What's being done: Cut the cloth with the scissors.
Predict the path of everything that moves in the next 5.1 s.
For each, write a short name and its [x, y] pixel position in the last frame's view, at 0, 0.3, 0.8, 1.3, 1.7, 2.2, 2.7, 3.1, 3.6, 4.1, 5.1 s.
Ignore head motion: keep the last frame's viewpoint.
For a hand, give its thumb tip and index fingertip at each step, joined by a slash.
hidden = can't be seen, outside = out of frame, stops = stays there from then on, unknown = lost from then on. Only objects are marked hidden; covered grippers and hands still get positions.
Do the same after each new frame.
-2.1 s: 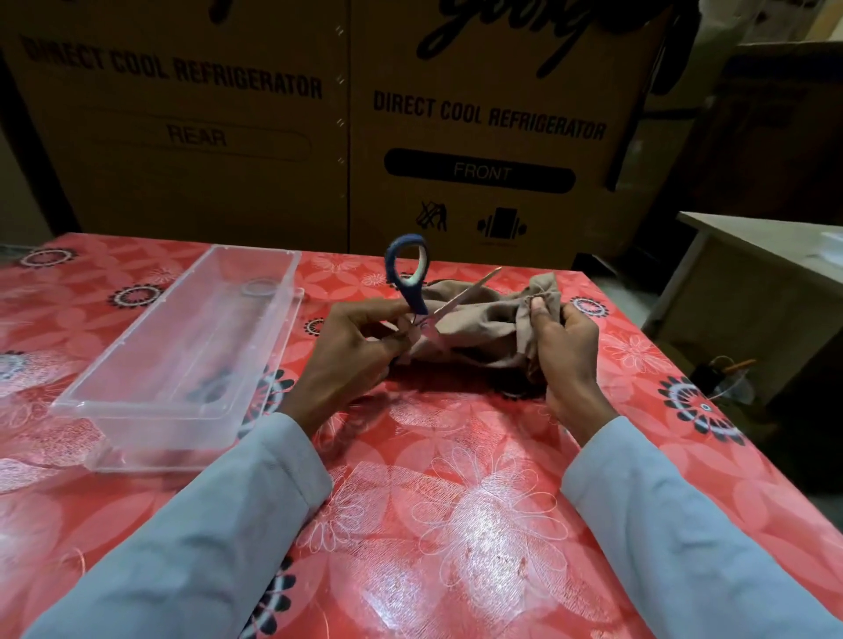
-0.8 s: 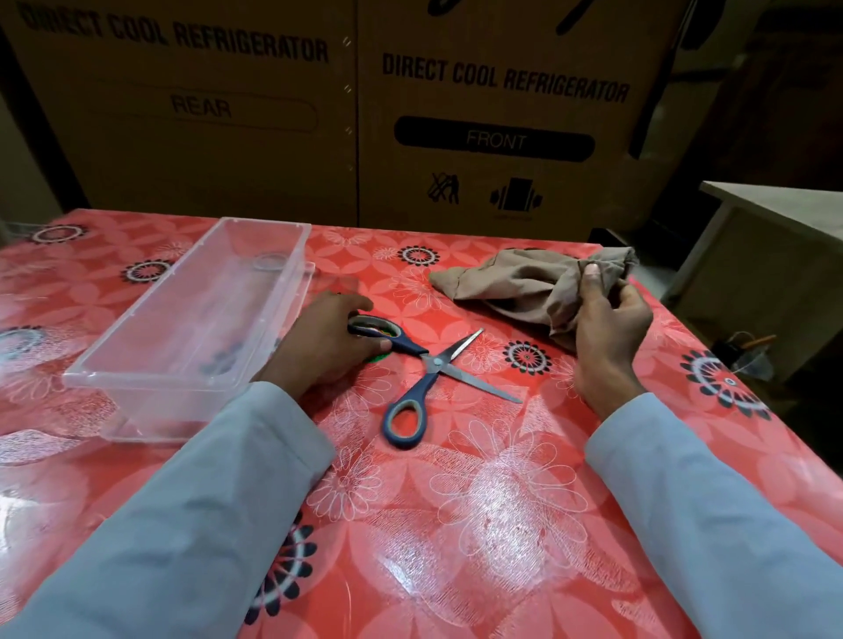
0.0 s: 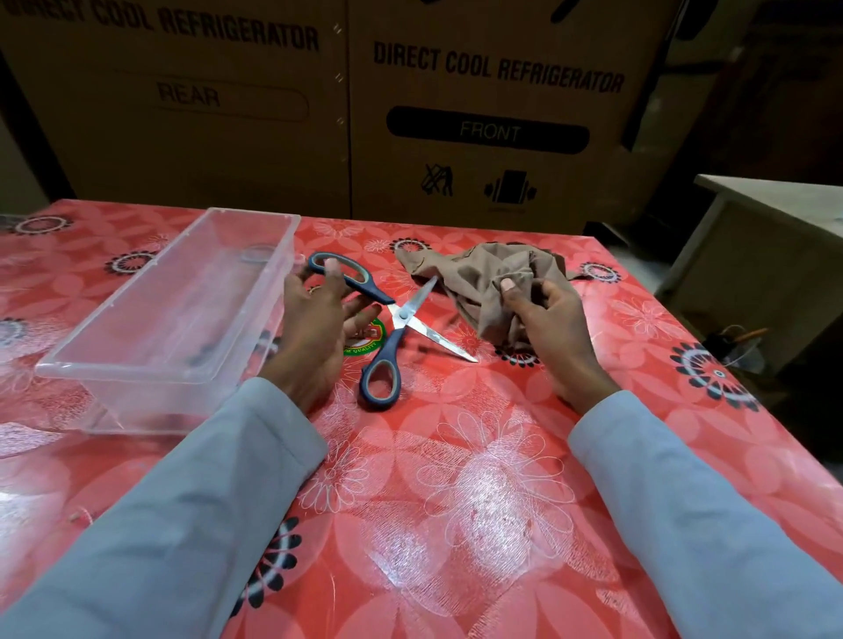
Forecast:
beige cloth: [490, 283] [492, 286] [497, 280] [477, 264] [487, 288] [470, 296] [485, 284] [483, 299] [473, 310] [458, 311] [480, 310]
left hand: [339, 267]/[332, 262] [379, 294]/[375, 287] [354, 262]/[358, 269] [383, 247]/[381, 256] [393, 246]/[392, 246] [391, 248]/[392, 243] [394, 255]/[394, 259] [386, 253]/[386, 255] [396, 249]/[398, 251] [391, 252]/[393, 254] [396, 257]/[398, 261]
right hand: [505, 280]/[505, 291] [495, 283]/[500, 291] [525, 259]/[528, 265] [464, 267]/[473, 250] [412, 297]/[445, 289] [443, 287]/[453, 278] [509, 240]/[511, 261] [460, 299]/[465, 292] [447, 284]/[469, 284] [461, 274]/[461, 288] [446, 283]/[456, 289]

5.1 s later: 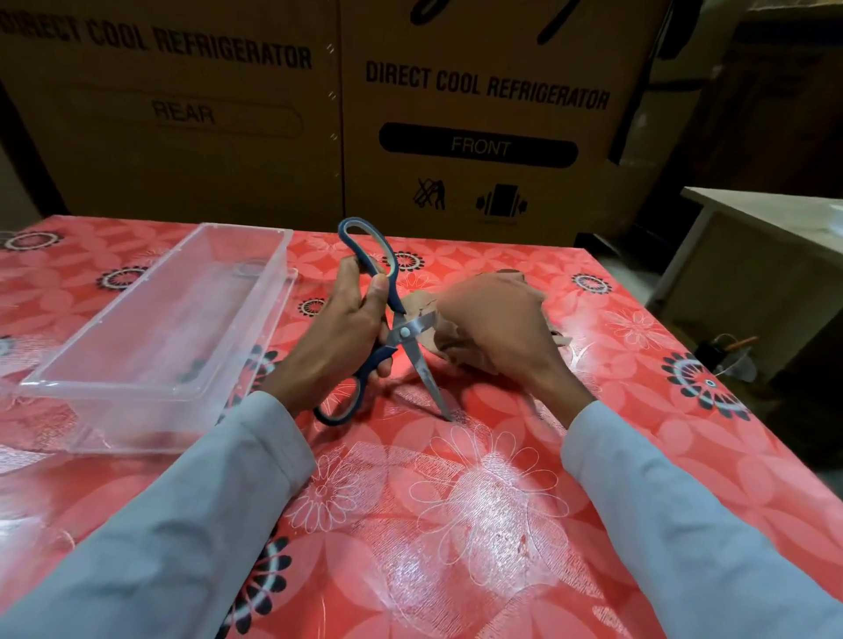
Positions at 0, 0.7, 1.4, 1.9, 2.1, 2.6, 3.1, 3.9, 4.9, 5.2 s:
blue-handled scissors: [400, 331] [380, 324] [380, 326] [381, 324] [382, 324] [387, 324] [385, 320] [377, 327] [368, 312] [370, 313]
beige cloth: [472, 323] [476, 332] [480, 318] [498, 328] [481, 331] [465, 326] [455, 331] [456, 326] [475, 330] [460, 326]
left hand: [388, 271]/[389, 274] [361, 267]/[364, 276] [360, 266]/[361, 272] [361, 266]/[362, 273] [361, 268]/[362, 276] [365, 266]/[367, 276] [364, 261]/[365, 265] [349, 274]/[351, 281] [339, 259]/[343, 265] [342, 260]/[344, 266]
right hand: [438, 296]/[448, 302] [482, 278]/[509, 280] [476, 334]/[477, 300] [475, 332]/[473, 329] [459, 332]/[459, 334] [399, 351]/[393, 341] [397, 335]/[402, 341] [401, 367]/[419, 372] [492, 330]/[506, 328] [465, 303]/[470, 300]

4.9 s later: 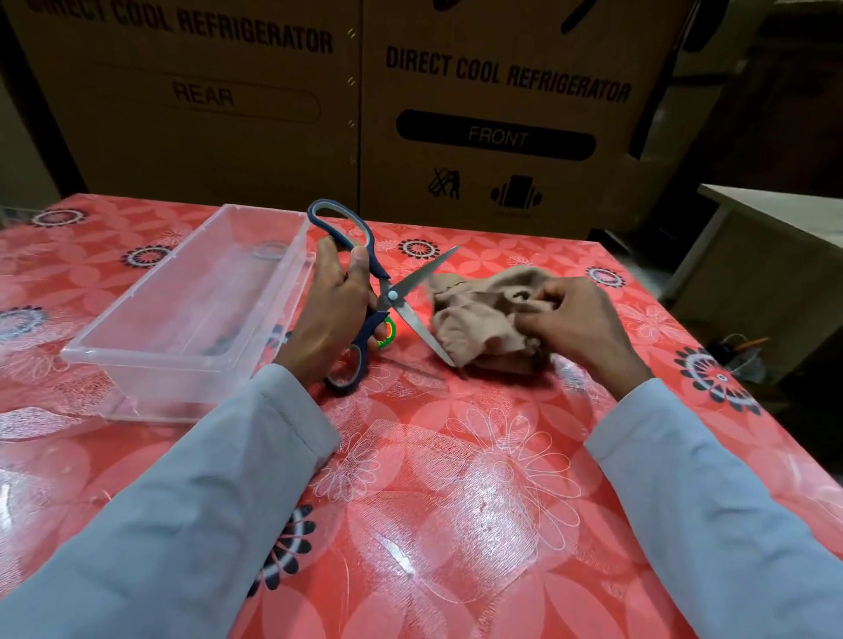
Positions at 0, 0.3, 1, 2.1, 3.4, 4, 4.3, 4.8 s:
beige cloth: [491, 318] [478, 312] [478, 298] [471, 295] [482, 294] [478, 299] [514, 309] [511, 307]
right hand: [508, 318]/[521, 316] [484, 289]/[488, 286] [402, 314]/[417, 326] [425, 313]/[437, 344] [486, 271]/[482, 281] [406, 312]/[426, 322] [445, 362]/[467, 365] [458, 297]/[461, 316]

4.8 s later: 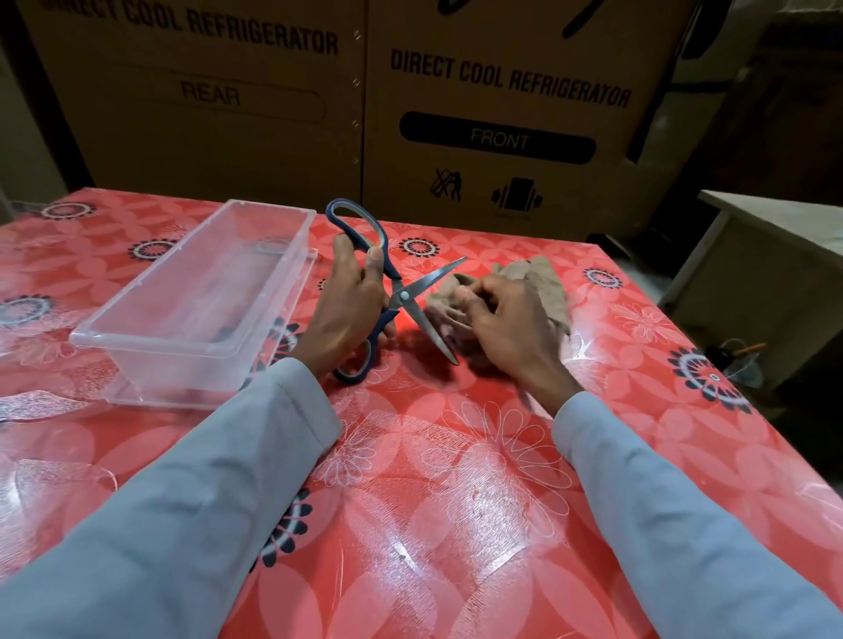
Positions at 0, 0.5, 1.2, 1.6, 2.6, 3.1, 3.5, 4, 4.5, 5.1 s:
beige cloth: [507, 303] [510, 307] [506, 302] [524, 310] [518, 308] [527, 303] [485, 301] [507, 302] [499, 298] [491, 307]
right hand: [456, 293]/[459, 312] [440, 351]/[449, 351] [408, 301]/[420, 308] [454, 355]/[466, 354] [433, 351]/[447, 348] [469, 313]/[469, 308] [409, 302]/[411, 322] [451, 354]/[471, 351] [455, 299]/[441, 314] [416, 309]/[429, 318]

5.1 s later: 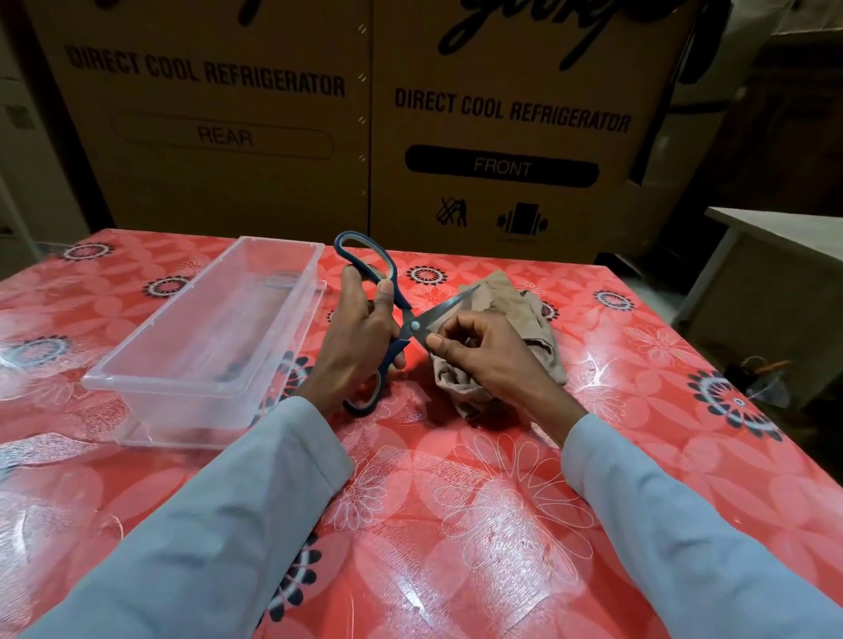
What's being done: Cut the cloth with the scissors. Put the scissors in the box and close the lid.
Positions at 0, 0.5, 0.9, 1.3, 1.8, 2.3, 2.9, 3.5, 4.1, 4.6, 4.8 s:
blue-handled scissors: [411, 325] [416, 325] [413, 329] [413, 328] [408, 332] [395, 328] [382, 313] [432, 301] [450, 303] [443, 316] [434, 297]
beige cloth: [501, 336] [512, 341] [506, 349] [507, 333] [486, 334] [488, 333] [537, 316] [545, 323] stops
left hand: [389, 276]/[386, 283] [392, 276]/[388, 280] [392, 278]/[387, 287] [392, 277]/[387, 285] [390, 279]/[386, 289] [371, 279]/[373, 286] [356, 262]/[353, 259] [419, 310]/[429, 277] [417, 345]/[427, 342] [432, 358]/[438, 362] [423, 334]/[426, 339]
right hand: [425, 339]/[438, 348] [467, 390]/[476, 384] [497, 337]/[496, 342] [502, 334]/[503, 339] [425, 350]/[429, 363] [439, 362]/[441, 380] [507, 347]/[512, 359] [451, 307]/[446, 346] [467, 334]/[460, 346] [452, 343]/[444, 359] [455, 333]/[445, 335]

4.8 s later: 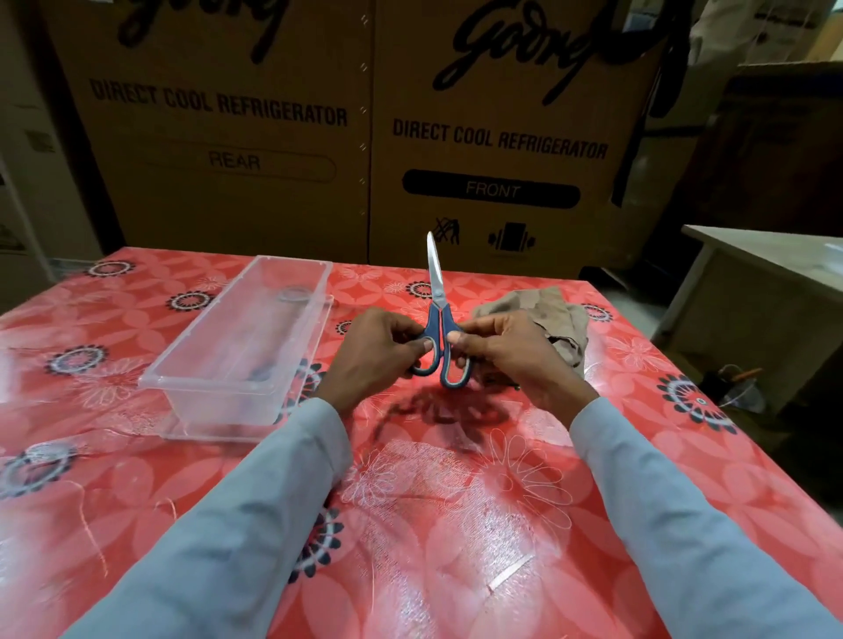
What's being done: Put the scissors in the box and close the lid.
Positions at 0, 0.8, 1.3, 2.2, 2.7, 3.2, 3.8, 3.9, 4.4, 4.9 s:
blue-handled scissors: [439, 310] [266, 312] [259, 351] [383, 365] stops
clear plastic box: [246, 337] [246, 337] [246, 337] [382, 360] [381, 369] stops
clear plastic lid: [254, 368] [254, 368] [254, 368] [254, 368] [254, 368] [270, 352] [303, 301] [336, 298] [385, 332] [390, 335]
left hand: [425, 341]/[428, 346] [244, 320]/[243, 319] [242, 339]/[248, 324] [342, 342]/[338, 315] [230, 330]/[228, 342] [208, 358]/[226, 349] [289, 327]/[289, 335] [302, 326]/[298, 321] [328, 345]/[343, 326] [339, 341]/[351, 310]
right hand: [453, 341]/[445, 343] [280, 317]/[290, 329] [269, 333]/[276, 330] [409, 352]/[433, 325] [233, 313]/[248, 342] [208, 341]/[249, 367] [344, 297]/[346, 291] [376, 303]/[379, 302] [414, 350]/[404, 341] [419, 365]/[426, 334]

